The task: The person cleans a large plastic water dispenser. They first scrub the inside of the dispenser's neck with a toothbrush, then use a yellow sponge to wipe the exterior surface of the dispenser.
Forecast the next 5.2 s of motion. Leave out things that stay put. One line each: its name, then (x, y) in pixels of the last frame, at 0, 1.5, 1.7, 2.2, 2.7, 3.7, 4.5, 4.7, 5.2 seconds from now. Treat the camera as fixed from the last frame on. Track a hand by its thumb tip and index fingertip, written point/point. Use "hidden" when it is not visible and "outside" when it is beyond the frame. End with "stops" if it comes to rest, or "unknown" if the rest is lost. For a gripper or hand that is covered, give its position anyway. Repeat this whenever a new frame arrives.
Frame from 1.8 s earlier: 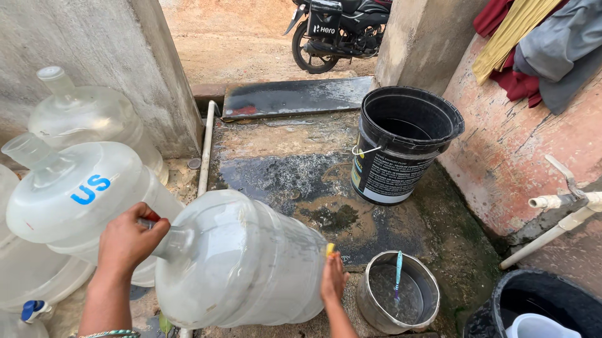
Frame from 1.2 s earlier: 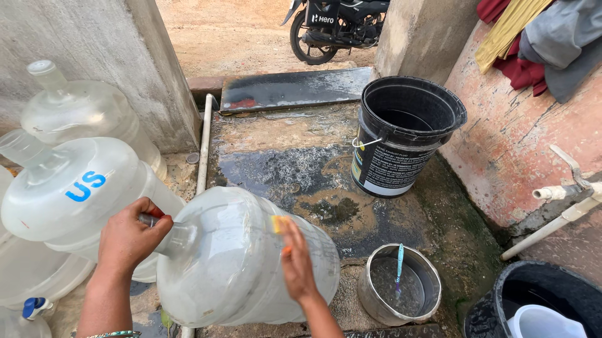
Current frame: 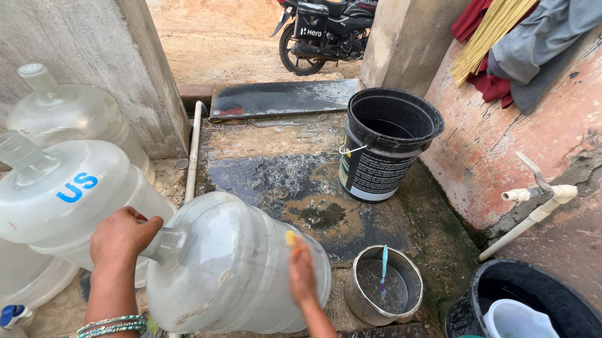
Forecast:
yellow sponge: (292, 238) (252, 295) (276, 244) (273, 256) (327, 252) hidden (274, 255) (327, 259) (255, 243)
left hand: (157, 225)/(142, 226) (174, 215)/(160, 212) (172, 219)/(159, 215) (152, 225)/(138, 224) (148, 227)/(136, 227) (156, 221)/(142, 221) (146, 225)/(135, 232) stops
right hand: (297, 249)/(298, 236) (241, 303)/(244, 294) (264, 282)/(282, 249) (255, 294)/(272, 259) (343, 248)/(327, 251) (344, 283)/(315, 287) (265, 287)/(277, 251) (327, 264)/(330, 256) (249, 289)/(254, 243)

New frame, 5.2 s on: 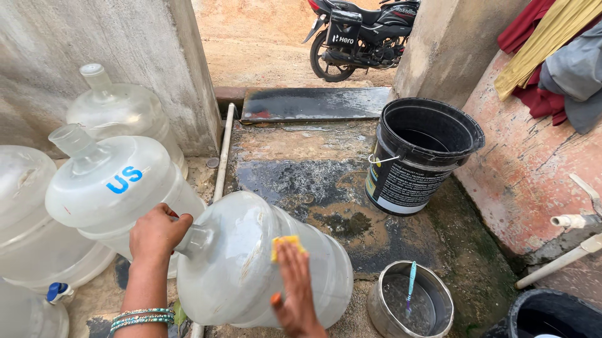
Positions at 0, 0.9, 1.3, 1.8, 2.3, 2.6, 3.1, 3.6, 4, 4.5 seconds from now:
large clear plastic water jug: (262, 263) (261, 257) (260, 255) (262, 261) (261, 256) (265, 255) (269, 267) (265, 264) (264, 253) (261, 250)
yellow sponge: (287, 248) (330, 271) (292, 249) (351, 252) (294, 277) (348, 294) (313, 236) (355, 265) (290, 253) (272, 211)
left hand: (186, 220)/(174, 222) (190, 212)/(179, 216) (187, 215)/(175, 217) (180, 222)/(170, 227) (183, 216)/(175, 222) (188, 214)/(180, 220) (201, 216)/(193, 213) (211, 215)/(204, 212) (221, 215)/(215, 212) (242, 216)/(237, 214)
right hand: (280, 294)/(285, 248) (311, 288)/(331, 270) (281, 296)/(290, 253) (364, 253)/(353, 251) (282, 294)/(300, 272) (372, 288)/(354, 286) (315, 258)/(310, 231) (360, 259)/(361, 252) (266, 271)/(275, 237) (264, 235)/(271, 216)

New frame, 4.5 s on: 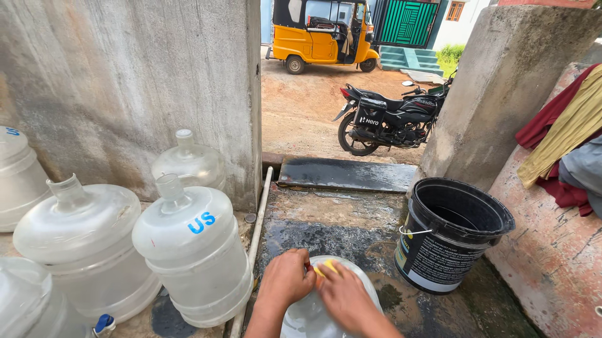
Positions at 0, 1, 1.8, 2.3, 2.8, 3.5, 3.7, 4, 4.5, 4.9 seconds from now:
large clear plastic water jug: (325, 305) (351, 311) (336, 316) (328, 314) (333, 313) (326, 306) (328, 308) (325, 309) (317, 309) (320, 305)
yellow sponge: (325, 269) (292, 301) (382, 285) (367, 278) (368, 287) (360, 285) (368, 294) (387, 321) (382, 325) (368, 314)
left hand: (308, 270)/(303, 268) (351, 278)/(334, 268) (328, 264)/(320, 257) (305, 264)/(297, 259) (299, 261)/(289, 257) (287, 262)/(277, 258) (290, 263)/(281, 258) (288, 258)/(279, 257) (271, 264)/(262, 264) (269, 267)/(260, 265)
right hand: (319, 292)/(322, 273) (282, 324)/(300, 287) (383, 304)/(385, 281) (384, 293)/(373, 280) (381, 315)/(373, 290) (380, 311)/(363, 288) (384, 309)/(371, 293) (397, 322)/(387, 319) (390, 330)/(385, 319) (395, 327)/(372, 324)

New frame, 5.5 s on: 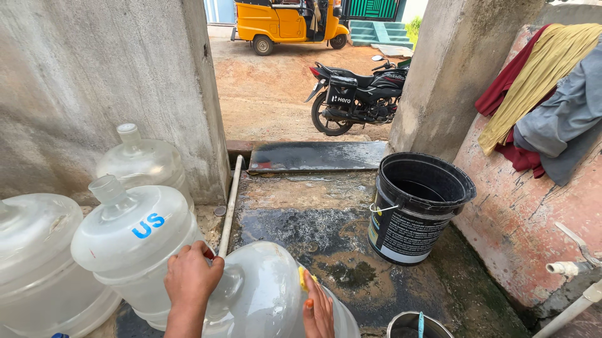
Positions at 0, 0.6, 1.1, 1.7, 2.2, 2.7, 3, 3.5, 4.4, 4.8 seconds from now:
large clear plastic water jug: (271, 299) (276, 299) (263, 291) (264, 285) (270, 290) (269, 299) (267, 300) (270, 294) (275, 302) (278, 299)
yellow sponge: (306, 278) (320, 289) (341, 304) (338, 297) (301, 275) (311, 270) (318, 266) (327, 271) (336, 293) (317, 288)
left hand: (217, 261)/(208, 258) (229, 254)/(223, 251) (214, 250)/(209, 249) (209, 251)/(202, 255) (215, 250)/(207, 253) (235, 248)/(223, 243) (240, 249)/(226, 243) (247, 248)/(232, 243) (247, 244)/(234, 238) (240, 244)/(227, 239)
right hand: (311, 299)/(310, 276) (325, 309)/(325, 283) (340, 293)/(345, 290) (338, 279)/(337, 279) (301, 294)/(305, 270) (343, 286)/(329, 288) (340, 275)/(323, 263) (357, 271)/(328, 267) (347, 306)/(343, 294) (321, 327)/(322, 294)

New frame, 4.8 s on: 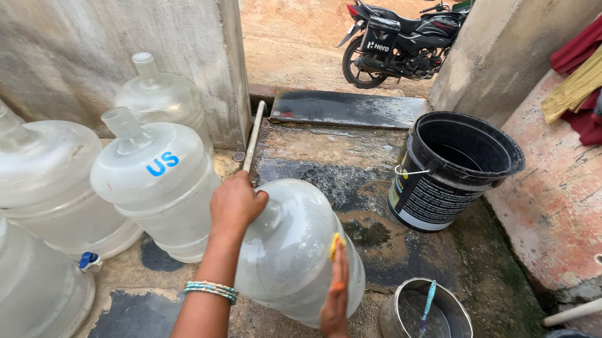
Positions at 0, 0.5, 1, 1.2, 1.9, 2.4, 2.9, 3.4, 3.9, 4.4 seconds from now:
large clear plastic water jug: (296, 252) (298, 245) (302, 250) (302, 247) (292, 253) (285, 250) (283, 257) (285, 258) (290, 264) (288, 258)
yellow sponge: (337, 245) (350, 247) (370, 289) (364, 278) (336, 227) (355, 255) (369, 276) (339, 239) (323, 260) (303, 227)
left hand: (260, 193)/(247, 186) (263, 191)/(254, 186) (279, 196)/(271, 187) (276, 191)/(268, 186) (261, 201)/(241, 178) (253, 199)/(238, 181) (244, 201)/(224, 189) (250, 198)/(238, 190) (257, 195)/(244, 189) (275, 193)/(259, 186)
right hand: (338, 284)/(341, 252) (352, 277)/(354, 253) (376, 274)/(361, 274) (376, 274)/(357, 275) (339, 259)/(341, 230) (370, 267)/(356, 266) (379, 267)/(369, 270) (342, 263)/(342, 237) (301, 299)/(327, 254) (272, 268)/(291, 232)

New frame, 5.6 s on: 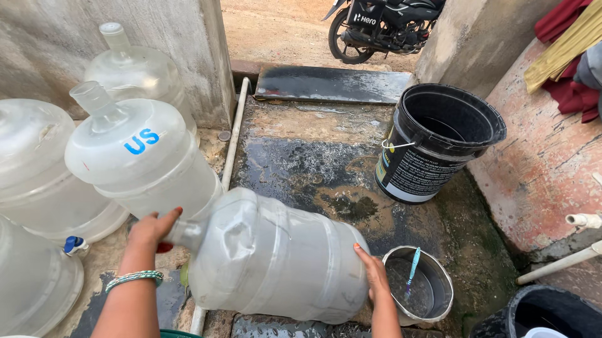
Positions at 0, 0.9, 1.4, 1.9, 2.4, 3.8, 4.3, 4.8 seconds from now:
large clear plastic water jug: (277, 258) (282, 243) (276, 243) (276, 242) (271, 249) (299, 252) (294, 253) (291, 254)
yellow sponge: hidden (346, 213) (346, 211) (346, 207) (345, 204) (319, 211) (353, 216) (345, 223)
left hand: (180, 210)/(157, 215) (313, 228)/(295, 208) (309, 224)/(293, 207) (310, 226)/(294, 206) (310, 228)/(296, 210) (250, 237)/(236, 226) (241, 231)/(233, 224) (244, 229)/(233, 221)
right hand: (357, 246)/(359, 255) (373, 219)/(345, 224) (365, 231)/(343, 240) (352, 206)/(332, 219) (334, 200)/(334, 209) (299, 224)/(310, 214) (340, 225)/(352, 207) (327, 246)/(344, 221)

